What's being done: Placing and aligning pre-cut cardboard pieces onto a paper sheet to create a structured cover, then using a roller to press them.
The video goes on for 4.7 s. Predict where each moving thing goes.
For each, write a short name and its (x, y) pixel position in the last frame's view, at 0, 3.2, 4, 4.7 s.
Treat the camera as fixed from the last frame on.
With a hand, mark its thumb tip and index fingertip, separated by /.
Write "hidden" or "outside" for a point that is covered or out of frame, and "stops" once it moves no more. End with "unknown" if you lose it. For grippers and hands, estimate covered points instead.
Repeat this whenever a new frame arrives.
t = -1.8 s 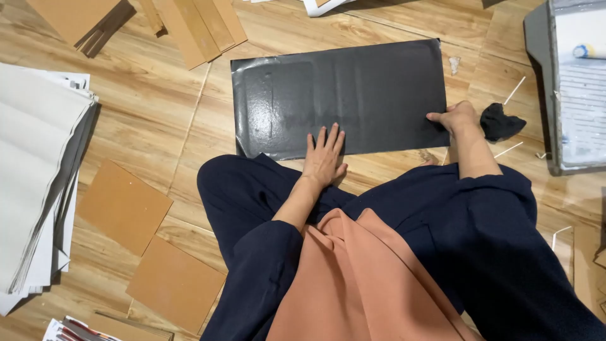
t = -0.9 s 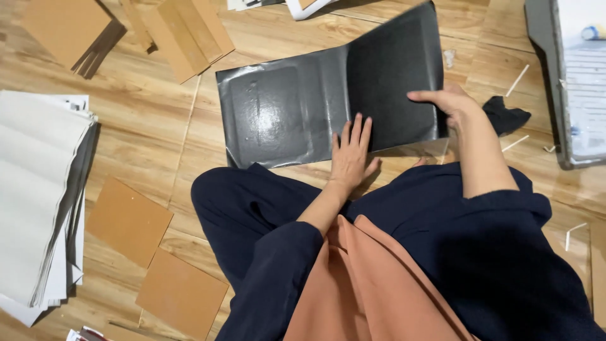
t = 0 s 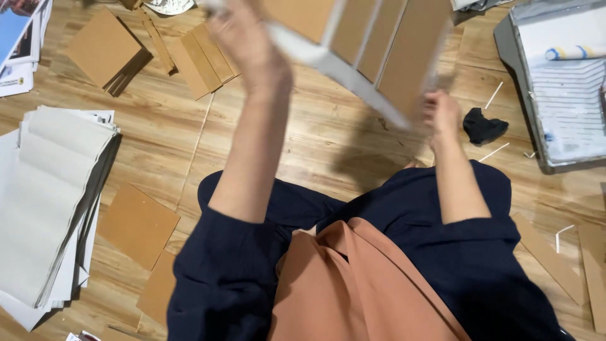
black cover lined with cardboard: (352, 43) hidden outside outside
left hand: outside/(235, 6) (443, 223)/(445, 216) (238, 176)/(227, 168) (278, 166)/(275, 166)
right hand: (439, 93)/(426, 95) (352, 148)/(355, 148) (349, 169)/(360, 174) (309, 211)/(328, 209)

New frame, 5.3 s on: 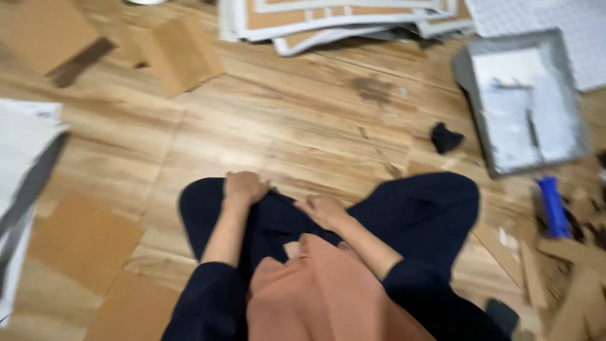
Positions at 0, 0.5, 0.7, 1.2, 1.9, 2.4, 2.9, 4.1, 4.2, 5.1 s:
white paper sheet: (21, 166) (21, 166) (21, 166) (21, 166) outside outside outside (325, 108) (324, 109) (321, 116)
left hand: (269, 180)/(255, 183) (275, 186)/(271, 183) (272, 188)/(270, 186) (182, 158)/(180, 157) (25, 164)/(14, 163) (40, 165)/(31, 160) outside (274, 174)/(271, 151) (278, 175)/(276, 150) (184, 195)/(167, 184)
right hand: (295, 198)/(307, 206) (297, 205)/(304, 211) (319, 192)/(317, 187) (322, 211)/(324, 197) (319, 192)/(323, 192) (320, 189)/(326, 190) (316, 177)/(323, 182) (408, 116)/(430, 98) (394, 120)/(412, 98) (373, 136)/(387, 118)

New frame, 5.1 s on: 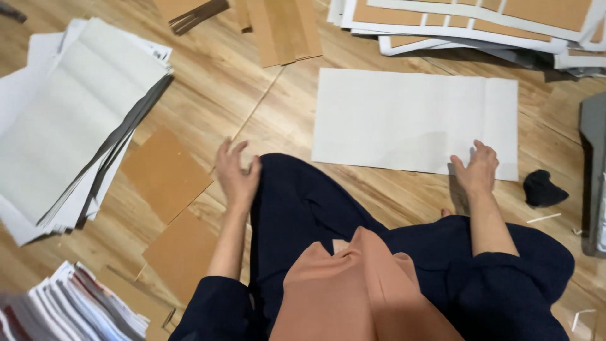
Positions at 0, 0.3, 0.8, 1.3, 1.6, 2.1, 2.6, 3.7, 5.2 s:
rectangular cardboard panel: (167, 174) (167, 174) (167, 174) (174, 166) (188, 143) (281, 75) (456, 129) (366, 112) (362, 115)
left hand: (257, 158)/(246, 143) (165, 198)/(152, 194) (144, 208)/(141, 209) (154, 201)/(154, 200) (164, 177)/(167, 175) (245, 116)/(249, 112) (397, 163)/(398, 162) (326, 123)/(326, 121) (325, 124)/(324, 123)
right hand: (454, 157)/(477, 142) (439, 146)/(450, 130) (211, 158)/(209, 150) (223, 171)/(221, 171) (226, 153)/(226, 152) (334, 119)/(334, 113) (418, 141)/(414, 140) (399, 120)/(403, 121) (393, 121)/(397, 119)

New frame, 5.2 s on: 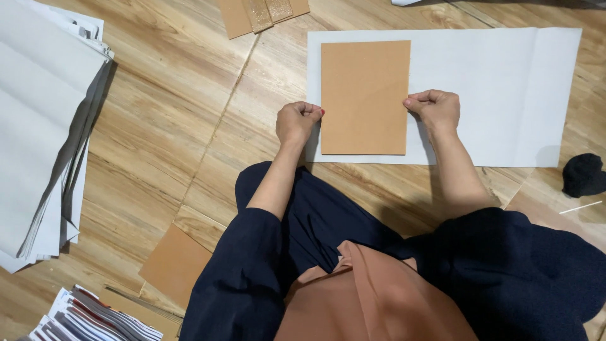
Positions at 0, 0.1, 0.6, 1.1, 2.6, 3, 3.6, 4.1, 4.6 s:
rectangular cardboard panel: (365, 98) (365, 97) (366, 99) (366, 99) (366, 99) (365, 100) (364, 98) (365, 97) (342, 103)
left hand: (319, 114)/(318, 112) (319, 113)/(318, 112) (320, 114)/(319, 113) (320, 115)/(318, 113) (321, 116)/(319, 115) (320, 116)/(319, 115) (320, 113)/(312, 101) (322, 97)/(339, 54) (350, 101)/(351, 96)
right hand: (405, 102)/(410, 98) (405, 101)/(410, 98) (407, 104)/(413, 100) (406, 103)/(412, 101) (406, 105)/(412, 102) (406, 105)/(413, 102) (404, 105)/(413, 105) (400, 101)/(396, 56) (386, 128)/(385, 56)

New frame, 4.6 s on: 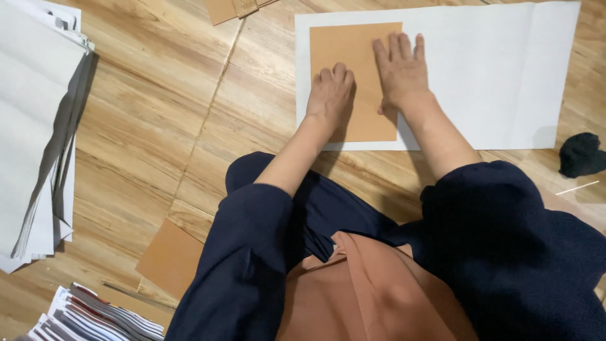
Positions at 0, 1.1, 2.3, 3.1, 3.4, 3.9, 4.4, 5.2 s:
narrow cardboard strip: outside outside outside outside outside outside outside (416, 79)
left hand: (342, 87)/(342, 82) (317, 126)/(336, 74) (145, 264)/(128, 259) (191, 169)/(168, 160) (262, 78)/(257, 69) (263, 9)/(233, 12) (258, 6)/(233, 12) (373, 150)/(376, 141)
right hand: (380, 114)/(376, 39) (360, 141)/(359, 78) (408, 140)/(416, 117) (443, 138)/(436, 126) (492, 137)/(488, 127) (467, 125)/(460, 121) (469, 121)/(459, 117) (425, 136)/(417, 127)

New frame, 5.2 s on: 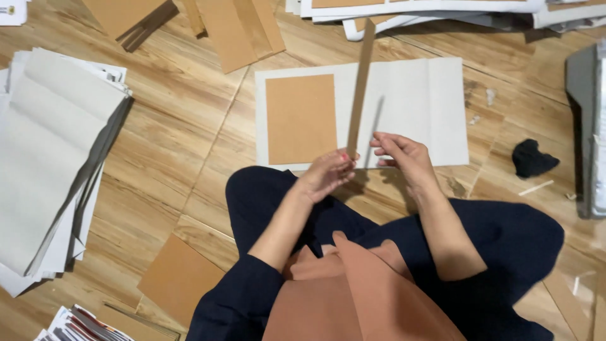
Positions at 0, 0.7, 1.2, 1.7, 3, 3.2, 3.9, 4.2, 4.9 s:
narrow cardboard strip: (361, 90) (371, 113) (349, 110) (346, 110) (348, 115) stops
left hand: (347, 158)/(350, 154) (351, 166)/(342, 148) (334, 137)/(333, 110) (340, 149)/(338, 114) (342, 160)/(341, 116) (342, 159)/(340, 116) (341, 161)/(340, 118) (340, 160)/(340, 117) (332, 155)/(335, 114)
right hand: (381, 138)/(377, 135) (365, 146)/(380, 141) (347, 143)/(367, 127) (343, 143)/(360, 129) (363, 148)/(366, 128) (361, 150)/(359, 126) stops

